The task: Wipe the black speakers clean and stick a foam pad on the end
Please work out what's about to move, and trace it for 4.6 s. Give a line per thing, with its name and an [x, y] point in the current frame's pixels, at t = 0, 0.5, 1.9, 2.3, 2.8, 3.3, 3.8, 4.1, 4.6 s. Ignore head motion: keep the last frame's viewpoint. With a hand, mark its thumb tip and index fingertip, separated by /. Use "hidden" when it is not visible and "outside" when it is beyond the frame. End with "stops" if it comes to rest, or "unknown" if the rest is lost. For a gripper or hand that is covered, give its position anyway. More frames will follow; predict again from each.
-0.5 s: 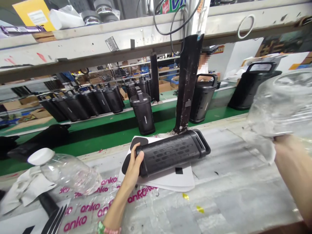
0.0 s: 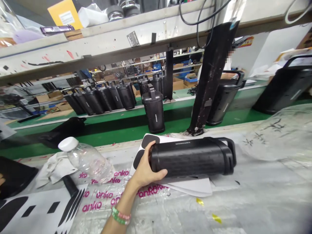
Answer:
black speaker with handle: [193, 158] [194, 160] [193, 161] [195, 162] [195, 162] [196, 162] [195, 165] [200, 165] hidden
white wiping cloth: hidden hidden hidden [180, 162] [180, 162] [180, 162] [198, 139] [175, 155] [192, 149]
left hand: [165, 171]/[154, 142] [169, 173]/[154, 142] [155, 174]/[159, 150] [153, 177]/[159, 151] [153, 176]/[159, 151] [153, 178]/[160, 152] [161, 184]/[154, 145] [164, 185]/[155, 144] unknown

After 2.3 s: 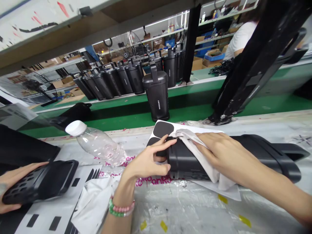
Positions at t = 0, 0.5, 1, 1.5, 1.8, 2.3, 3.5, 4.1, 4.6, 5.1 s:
black speaker with handle: [228, 158] [229, 158] [229, 158] [226, 161] [232, 162] hidden [222, 164] [223, 167] stops
white wiping cloth: [203, 155] [203, 155] [203, 155] [237, 129] [199, 147] [223, 142] [226, 157] stops
left hand: [170, 168]/[177, 140] [170, 167]/[177, 140] [170, 169]/[177, 141] [179, 177]/[170, 133] [183, 178]/[171, 132] unknown
right hand: [195, 141]/[192, 143] [196, 142]/[194, 144] [197, 142]/[194, 142] [245, 109]/[238, 122] [194, 161]/[183, 150] [237, 159]/[222, 142] [184, 146]/[191, 151] [184, 148]/[191, 152] stops

